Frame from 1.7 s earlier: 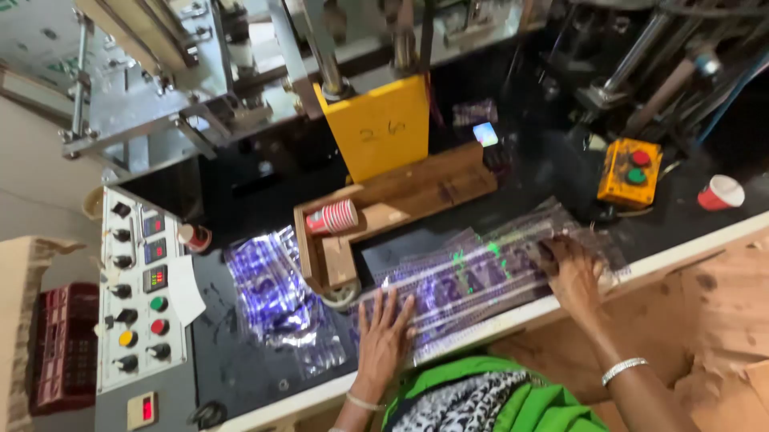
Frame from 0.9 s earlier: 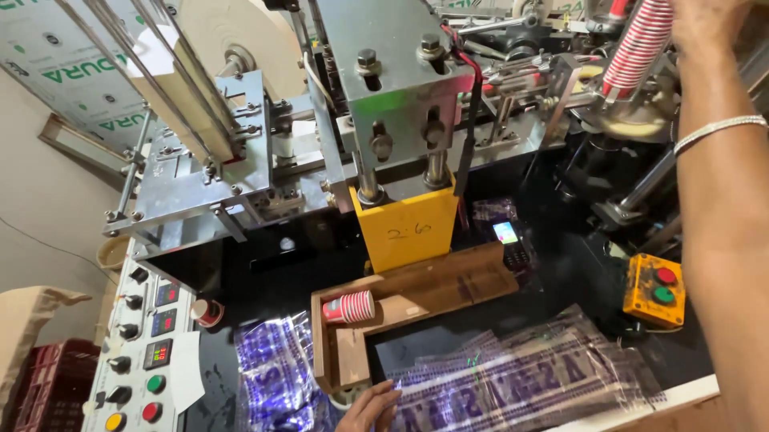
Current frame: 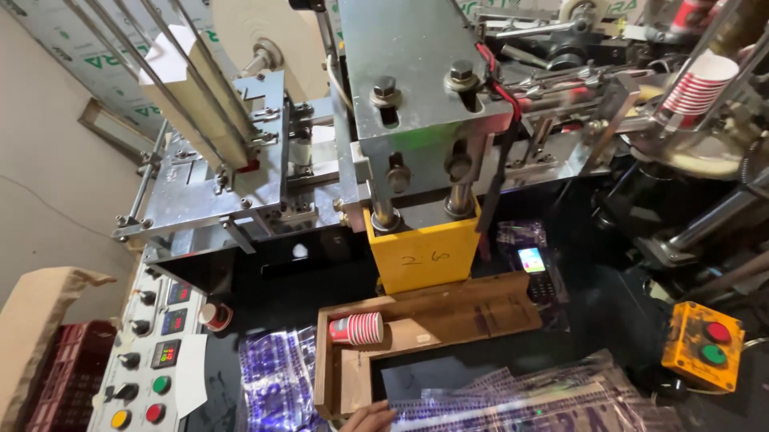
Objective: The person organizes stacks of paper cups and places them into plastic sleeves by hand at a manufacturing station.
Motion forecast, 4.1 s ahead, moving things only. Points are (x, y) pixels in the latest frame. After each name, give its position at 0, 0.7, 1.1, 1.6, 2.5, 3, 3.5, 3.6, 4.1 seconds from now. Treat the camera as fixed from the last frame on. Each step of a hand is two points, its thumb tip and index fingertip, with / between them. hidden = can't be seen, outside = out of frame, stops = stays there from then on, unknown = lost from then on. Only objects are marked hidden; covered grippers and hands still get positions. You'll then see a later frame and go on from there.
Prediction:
long stack of red paper cups: (694, 14) (475, 324) (435, 332) (417, 331) (419, 341) stops
single red paper cup: hidden hidden hidden hidden (520, 413) outside stops
single clear purple-printed sleeve: (529, 410) (529, 410) (529, 410) (529, 410) (529, 410) (529, 410) outside outside outside
left hand: (389, 417)/(394, 407) outside (409, 420)/(416, 411) (466, 336)/(495, 313) (499, 411)/(514, 394) outside outside outside outside
right hand: (655, 42)/outside (435, 350)/(436, 334) (509, 350)/(509, 320) (512, 322)/(513, 313) (516, 385)/(508, 364) outside outside outside/(597, 429) outside

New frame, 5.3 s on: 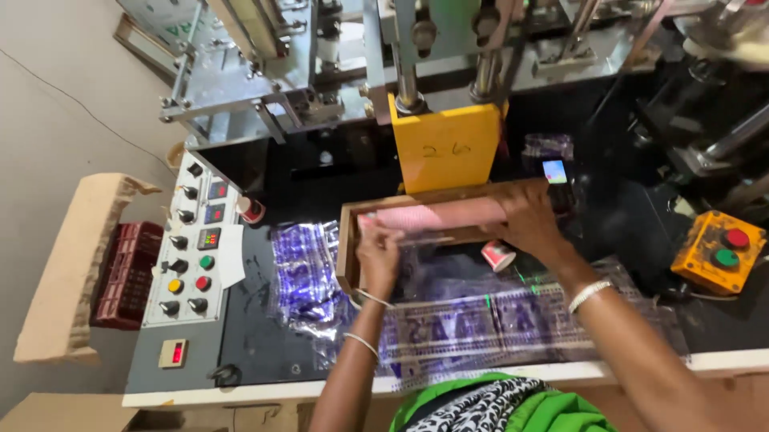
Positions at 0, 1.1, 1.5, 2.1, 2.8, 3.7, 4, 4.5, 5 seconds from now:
long stack of red paper cups: (439, 216) (513, 321) (508, 327) (488, 323) (483, 318) (490, 324) (508, 305) (510, 399) (530, 408)
single clear purple-printed sleeve: (421, 270) (417, 242) (415, 231) (431, 241) (432, 240) (490, 324) (507, 305) (510, 393) (534, 409)
left hand: (390, 232)/(387, 236) (378, 187)/(368, 193) (410, 202)/(396, 204) (425, 209)/(414, 210) (425, 227)/(420, 223) unknown
right hand: (484, 226)/(494, 196) (535, 287)/(474, 237) (529, 297)/(468, 250) (493, 272)/(457, 238) (483, 262)/(447, 252) (539, 376)/(539, 358) (566, 403)/(558, 377) (587, 338)/(585, 334) (608, 349)/(590, 343)

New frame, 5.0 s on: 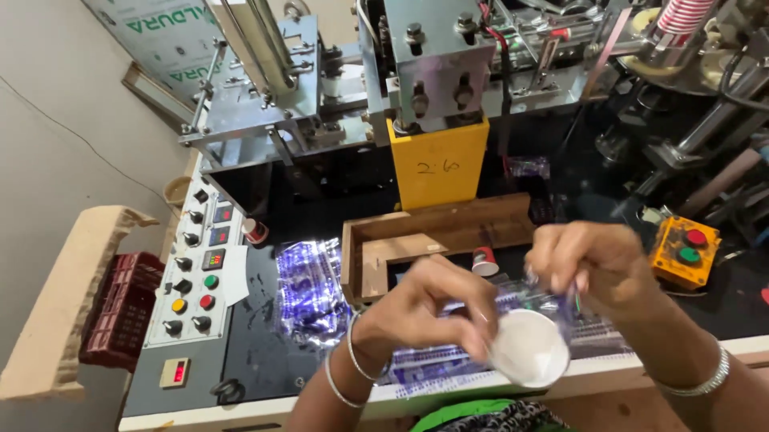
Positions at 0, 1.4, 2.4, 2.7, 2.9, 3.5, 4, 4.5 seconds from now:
long stack of red paper cups: (526, 350) (600, 381) (523, 358) (493, 365) (478, 359) (462, 328) (451, 351) outside
single clear purple-printed sleeve: (529, 342) (611, 378) (530, 353) (496, 358) (480, 355) (461, 325) (451, 351) outside
left hand: (486, 347)/(487, 340) (544, 351)/(572, 329) (577, 305)/(588, 300) (517, 306)/(525, 303) (494, 319)/(494, 314) (460, 334)/(442, 333) (432, 312)/(426, 305) (441, 426)/(444, 398)
right hand: (579, 287)/(568, 291) (660, 365)/(646, 340) (633, 308)/(608, 281) (527, 307)/(517, 284) (514, 316)/(499, 288) (477, 326)/(474, 319) (441, 388)/(444, 317) (480, 426)/(476, 413)

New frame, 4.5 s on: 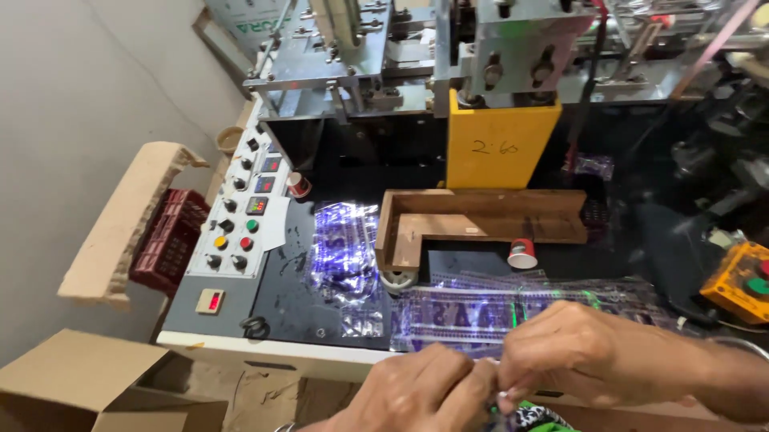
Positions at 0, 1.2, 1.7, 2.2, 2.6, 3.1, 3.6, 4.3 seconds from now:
long stack of red paper cups: (505, 414) (339, 333) hidden hidden hidden hidden hidden hidden
single red paper cup: (521, 252) (444, 212) (420, 216) stops
single clear purple-printed sleeve: (505, 414) (339, 333) hidden hidden hidden hidden hidden hidden
long pile of purple-printed sleeves: (529, 310) (529, 310) (529, 310) (529, 310) (528, 324) (528, 328) (539, 335) (558, 336)
left hand: (468, 392)/(477, 366) (306, 332)/(331, 306) (151, 369)/(159, 362) (427, 329)/(433, 304) (437, 340)/(459, 314) (411, 323)/(406, 308) (447, 321)/(428, 304) (481, 323)/(477, 313)
right hand: (512, 398)/(511, 385) (441, 226)/(439, 212) (434, 241)/(431, 222) (613, 331)/(622, 322) (595, 337)/(630, 329) (640, 347)/(654, 341) (630, 345)/(641, 340) (652, 330)/(665, 335)

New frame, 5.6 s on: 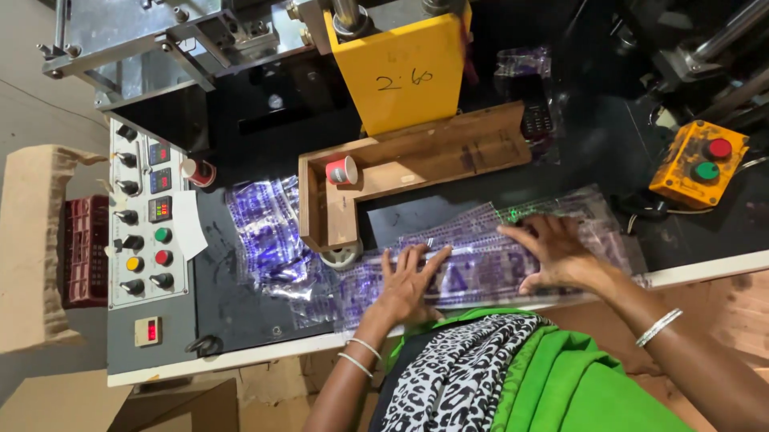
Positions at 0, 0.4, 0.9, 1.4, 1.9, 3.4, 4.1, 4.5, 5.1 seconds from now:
long pile of purple-printed sleeves: (483, 264) (487, 266) (490, 266) (472, 268) (502, 280) (473, 272) (484, 286) (501, 234) (497, 250)
left hand: (443, 316)/(446, 245) (465, 283)/(452, 252) (482, 287)/(463, 258) (442, 312)/(439, 289) (407, 327)/(420, 312) (440, 301)/(424, 264) (400, 326)/(398, 301) (413, 266)/(415, 263) (445, 296)/(421, 250)
right hand: (525, 296)/(501, 227) (520, 297)/(498, 237) (519, 300)/(500, 248) (537, 300)/(518, 256) (572, 317)/(548, 297) (545, 283)/(515, 248) (574, 302)/(558, 290) (575, 244)/(573, 240) (572, 267)/(578, 229)

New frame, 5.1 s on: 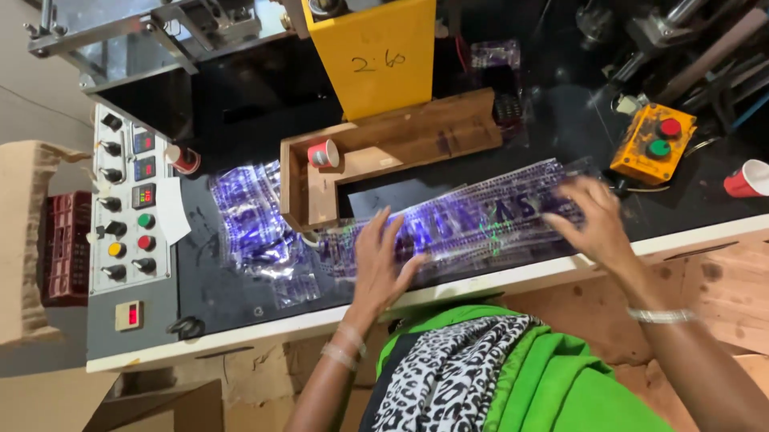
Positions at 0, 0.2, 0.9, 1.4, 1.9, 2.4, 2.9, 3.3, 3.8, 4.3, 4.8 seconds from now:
long pile of purple-printed sleeves: (475, 222) (487, 230) (481, 239) (469, 237) stops
small shiny pile of purple sleeves: (254, 220) (254, 220) (254, 220) (254, 220) (288, 208) (291, 213) (279, 223) (278, 217) (278, 213) (268, 210) (277, 210)
left hand: (425, 263)/(402, 219) (466, 272)/(457, 198) (453, 288)/(445, 231) (390, 339)/(402, 332) (254, 186)/(245, 194) (290, 209)/(258, 192) (302, 296)/(280, 302) (288, 269)/(269, 267) (286, 265)/(278, 264) (274, 235)/(264, 215) (298, 229)/(291, 208)
right hand: (545, 239)/(550, 201) (530, 260)/(497, 189) (521, 258)/(518, 199) (523, 228)/(535, 208) (434, 237)/(437, 210) (432, 233)/(434, 208) (432, 233)/(432, 209) (434, 235)/(433, 213) (444, 230)/(444, 208) (435, 235)/(434, 216) (442, 238)/(441, 220)

